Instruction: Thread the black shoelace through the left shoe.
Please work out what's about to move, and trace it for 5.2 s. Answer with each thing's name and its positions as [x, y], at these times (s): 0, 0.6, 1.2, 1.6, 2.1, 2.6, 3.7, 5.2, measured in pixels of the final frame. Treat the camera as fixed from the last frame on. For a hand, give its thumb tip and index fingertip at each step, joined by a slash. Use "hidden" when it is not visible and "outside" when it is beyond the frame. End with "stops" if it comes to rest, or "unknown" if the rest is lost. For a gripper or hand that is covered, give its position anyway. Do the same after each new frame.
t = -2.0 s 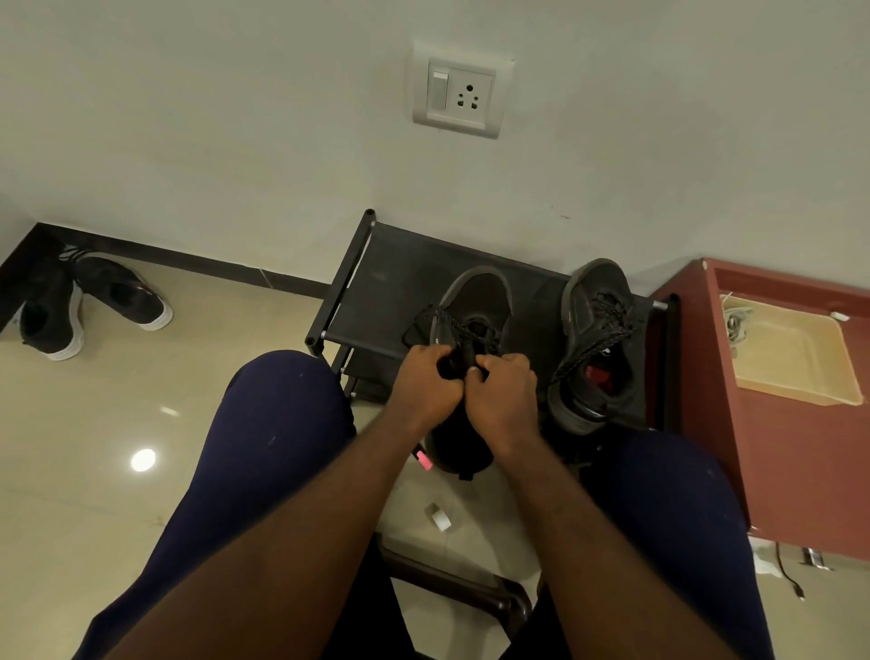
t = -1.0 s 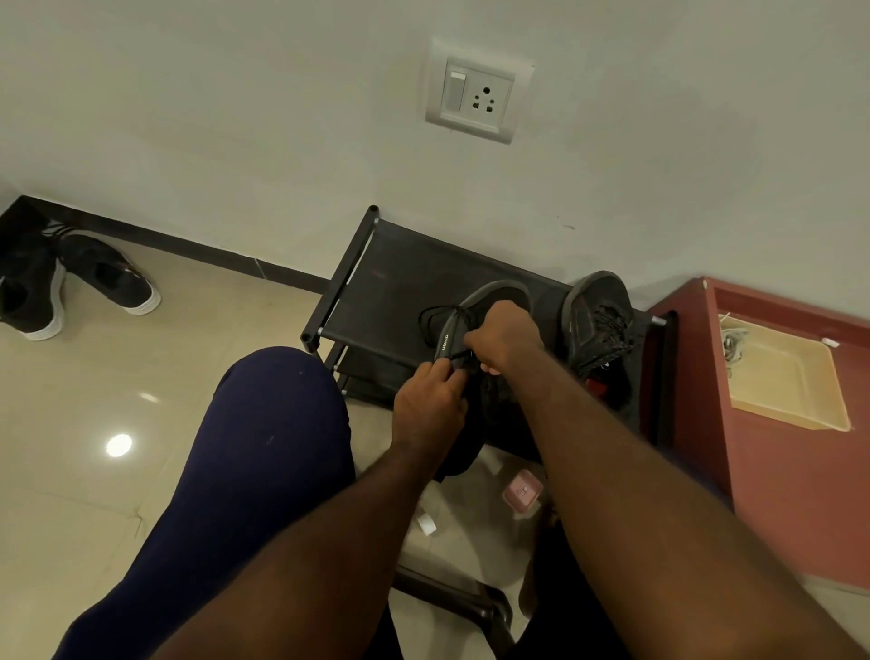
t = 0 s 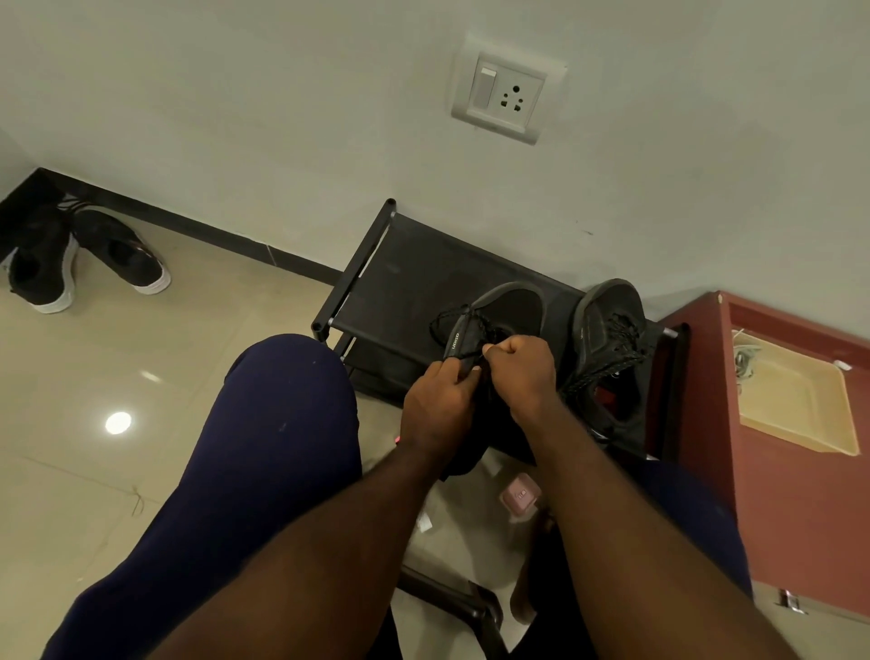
black sneaker: [481, 374] [482, 377] [481, 380] [478, 376] [478, 376] [483, 377] [483, 383] [506, 395]
black shoelace: [469, 337] [464, 336] [463, 350] [457, 343] [478, 348] [506, 380] [504, 366] [496, 340]
left hand: [474, 385]/[468, 374] [468, 412]/[466, 394] [465, 414]/[467, 388] [465, 413]/[463, 410] [466, 395]/[468, 388] [477, 383]/[464, 342] [481, 379]/[473, 363] [427, 307]/[440, 304]
right hand: [486, 346]/[490, 367] [480, 351]/[488, 360] [473, 361]/[484, 368] [482, 356]/[481, 360] [481, 370]/[493, 388] [566, 367]/[570, 393] [491, 418]/[478, 444] [587, 358]/[557, 386]

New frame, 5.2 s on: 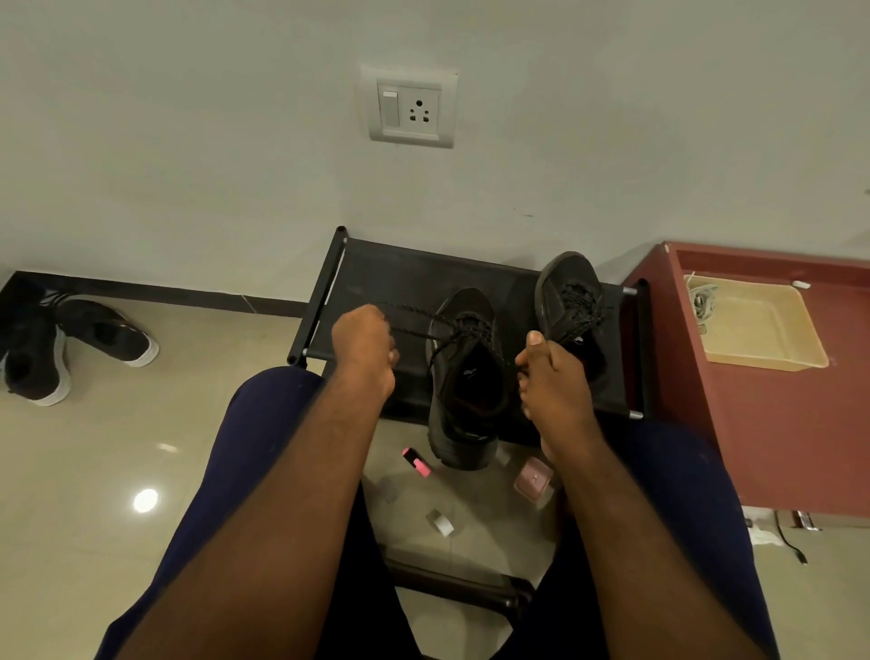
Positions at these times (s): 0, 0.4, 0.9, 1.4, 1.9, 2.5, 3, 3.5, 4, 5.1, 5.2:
black sneaker: [466, 378] [466, 378] [462, 376] [465, 377] [465, 377] [468, 360] [469, 363] [468, 364] [471, 365] [466, 375] [464, 375]
black shoelace: [449, 333] [463, 325] [453, 334] [467, 321] [469, 333] [474, 332] [468, 337] stops
left hand: [380, 318]/[389, 312] [510, 345]/[516, 346] [403, 300]/[411, 308] [476, 336]/[482, 341] [422, 285]/[420, 276] [470, 380]/[472, 384] [476, 374]/[476, 387] [478, 378]/[476, 384] [475, 368]/[477, 384] [445, 317]/[440, 342] [446, 357]/[428, 370]
right hand: [534, 331]/[515, 364] [523, 324]/[493, 349] [487, 358]/[499, 341] [486, 335]/[477, 314] [540, 335]/[531, 335] [524, 316]/[519, 324] [497, 359]/[498, 355] [494, 364]/[488, 366] [494, 397]/[487, 364] [495, 373]/[496, 357] [494, 374]/[493, 359]

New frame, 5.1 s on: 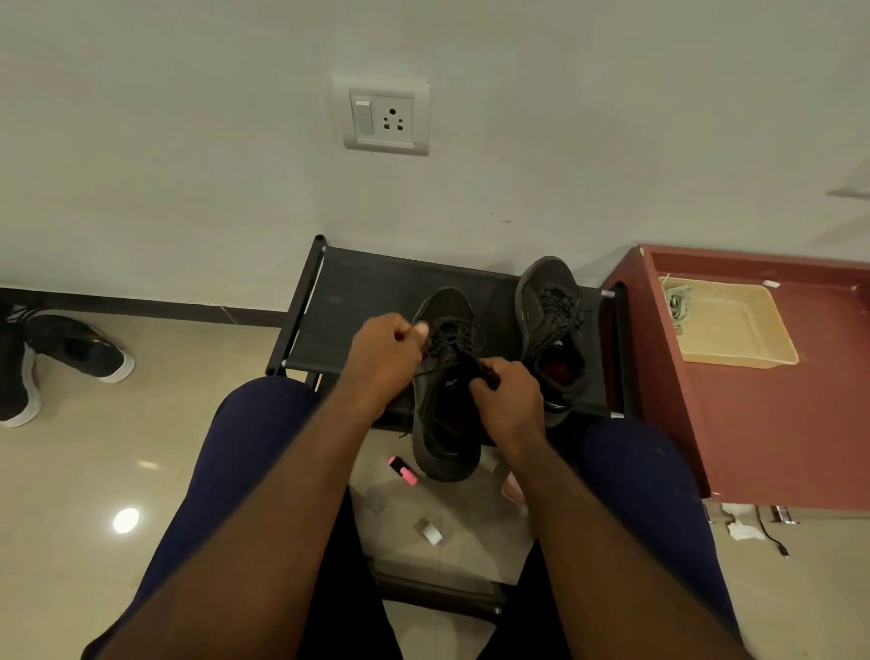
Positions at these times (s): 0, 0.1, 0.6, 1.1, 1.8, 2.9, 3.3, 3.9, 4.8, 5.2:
black shoelace: [442, 344] [444, 345] [441, 326] [449, 344] [457, 350] [451, 339] [449, 337] [443, 321] [488, 270] [459, 316]
left hand: [423, 324]/[418, 350] [426, 364]/[408, 378] [426, 284]/[446, 305] [438, 370]/[423, 386] [462, 381]/[465, 403] [434, 353]/[426, 356] [427, 348]/[424, 361] [392, 277]/[397, 267] [471, 304]/[454, 264] [475, 355]/[468, 352]
right hand: [476, 379]/[477, 363] [475, 380]/[474, 365] [475, 380]/[475, 372] [473, 384]/[471, 368] [484, 378]/[477, 381] [469, 368]/[472, 359] [473, 364]/[471, 357] [496, 281]/[490, 312] [536, 268]/[525, 273] [493, 313]/[489, 309]

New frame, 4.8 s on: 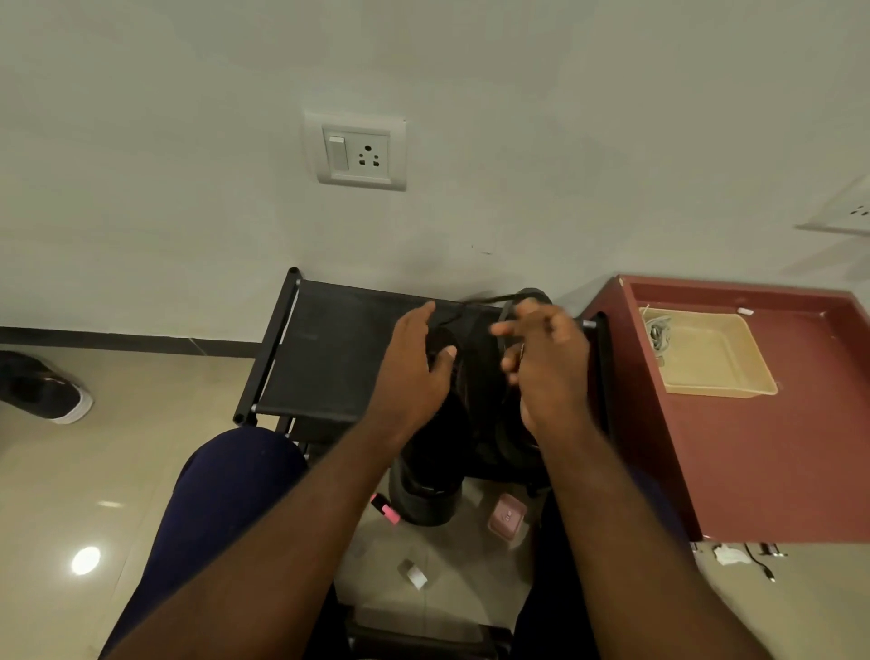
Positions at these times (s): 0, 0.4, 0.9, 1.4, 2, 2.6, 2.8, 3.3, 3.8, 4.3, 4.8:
black shoelace: [469, 313] [440, 355] [445, 369] stops
left hand: [452, 347]/[433, 304] [458, 399]/[450, 394] [451, 400]/[445, 387] [451, 397]/[456, 385] [454, 396]/[453, 389] [454, 398]/[450, 388] [452, 397]/[447, 389] [451, 397]/[449, 391] [449, 395]/[449, 393] [456, 410]/[451, 406] [456, 405]/[447, 404]
right hand: [519, 312]/[507, 316] [475, 352]/[471, 347] [467, 388]/[466, 383] [468, 390]/[471, 387] [468, 389]/[474, 384] [466, 387]/[471, 382] [462, 388]/[466, 383] [463, 390]/[471, 382] [463, 391]/[467, 381] [459, 403]/[466, 391] [462, 401]/[457, 400]

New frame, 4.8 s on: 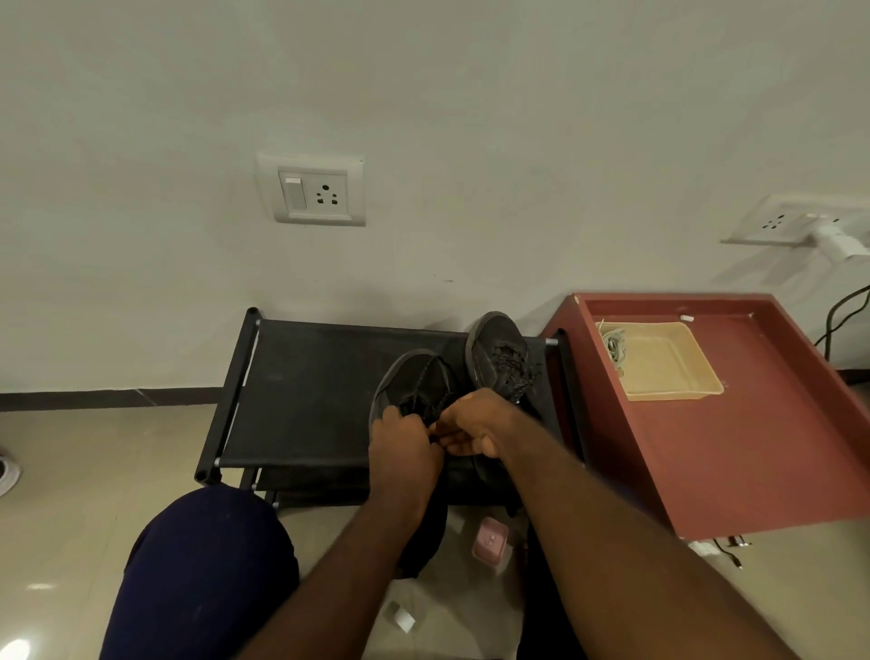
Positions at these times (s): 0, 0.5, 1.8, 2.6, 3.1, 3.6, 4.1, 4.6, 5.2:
black shoelace: [421, 399] [420, 400] [418, 393] [415, 411] [406, 425] [412, 427] [417, 422] stops
left hand: [433, 436]/[424, 436] [429, 429]/[418, 429] [389, 385]/[401, 391] [398, 429]/[398, 437] [413, 466]/[402, 461] [405, 468]/[399, 481] [387, 404]/[404, 437] [405, 430]/[395, 455] [412, 438]/[411, 439]
right hand: [438, 432]/[434, 431] [446, 434]/[439, 435] [427, 430]/[436, 409] [427, 473]/[431, 438] [434, 488]/[433, 442] [433, 495]/[437, 449] [431, 490]/[437, 447] [423, 491]/[437, 455] [419, 470]/[431, 444]

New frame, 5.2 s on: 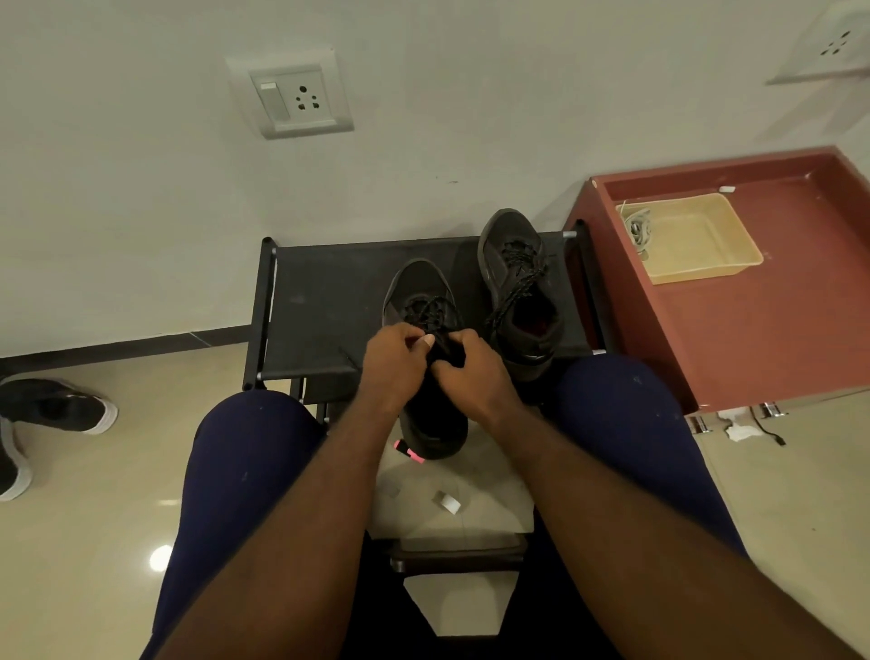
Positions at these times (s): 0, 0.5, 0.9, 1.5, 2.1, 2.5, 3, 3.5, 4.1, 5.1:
black shoelace: [427, 317] [426, 325] [423, 324] [422, 319] [423, 320] [422, 319] [422, 319] [420, 320] [423, 320] [430, 341]
left hand: [426, 335]/[426, 338] [419, 343]/[419, 354] [411, 339]/[420, 349] [413, 325]/[422, 343] [419, 345]/[415, 338] [416, 338]/[418, 344] [409, 326]/[410, 341] [416, 339]/[409, 353] [418, 348]/[415, 364] [417, 361]/[417, 333]
right hand: [435, 362]/[446, 340] [458, 349]/[475, 307] [451, 341]/[465, 322] [426, 356]/[447, 325] [427, 358]/[443, 338] [428, 361]/[454, 310] [425, 364]/[446, 327] [421, 358]/[443, 323] [422, 357]/[447, 318] [445, 365]/[451, 368]

